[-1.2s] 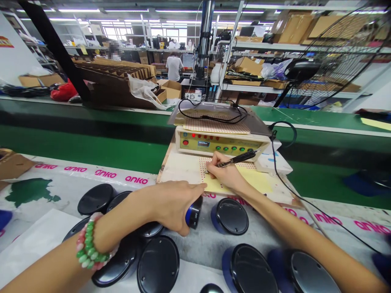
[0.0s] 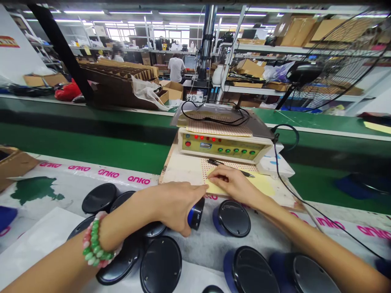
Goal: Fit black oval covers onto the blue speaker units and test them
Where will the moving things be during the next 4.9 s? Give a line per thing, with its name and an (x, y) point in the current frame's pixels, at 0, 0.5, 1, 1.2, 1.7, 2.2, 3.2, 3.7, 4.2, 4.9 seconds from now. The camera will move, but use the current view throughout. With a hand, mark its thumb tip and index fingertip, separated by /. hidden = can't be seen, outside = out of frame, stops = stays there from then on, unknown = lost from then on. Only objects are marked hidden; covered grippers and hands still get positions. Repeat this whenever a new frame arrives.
blue speaker unit: (305, 274) (305, 274) (305, 274) (305, 274) (305, 274) (305, 274) (305, 274) (305, 274) (305, 274) outside
right hand: (211, 177)/(207, 180) (209, 177)/(206, 180) (209, 176)/(208, 180) (209, 176)/(208, 179) (210, 172)/(210, 176) (202, 175)/(204, 175) unknown

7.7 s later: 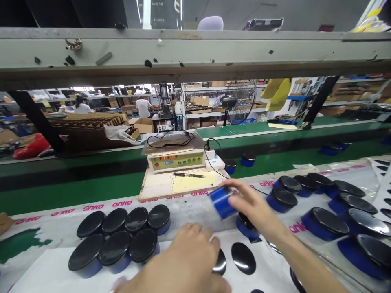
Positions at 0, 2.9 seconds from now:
blue speaker unit: (224, 202) (178, 231)
blue speaker unit: (247, 226) (220, 205)
left hand: (229, 280)/(218, 238) (188, 218)/(184, 213)
right hand: (229, 197)/(223, 183) (223, 216)/(224, 218)

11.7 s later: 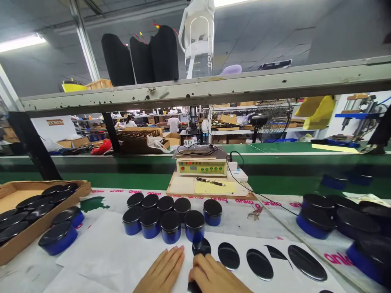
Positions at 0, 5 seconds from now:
blue speaker unit: (213, 212) (206, 267)
left hand: (181, 285)/(188, 255) outside/(205, 242)

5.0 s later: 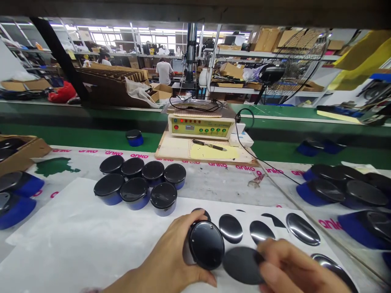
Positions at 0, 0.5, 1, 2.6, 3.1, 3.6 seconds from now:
blue speaker unit: (175, 176) (175, 176) (175, 176) (231, 238) (225, 253) (225, 252)
blue speaker unit: (205, 244) (206, 246) (206, 246) (155, 138) stops
black oval cover: hidden (207, 245) (207, 245) (155, 134) stops
left hand: (217, 289)/(203, 214) (216, 284)/(204, 212) (216, 282)/(205, 215) (227, 244)/(235, 206) (234, 286)/(227, 216) outside/(224, 217)

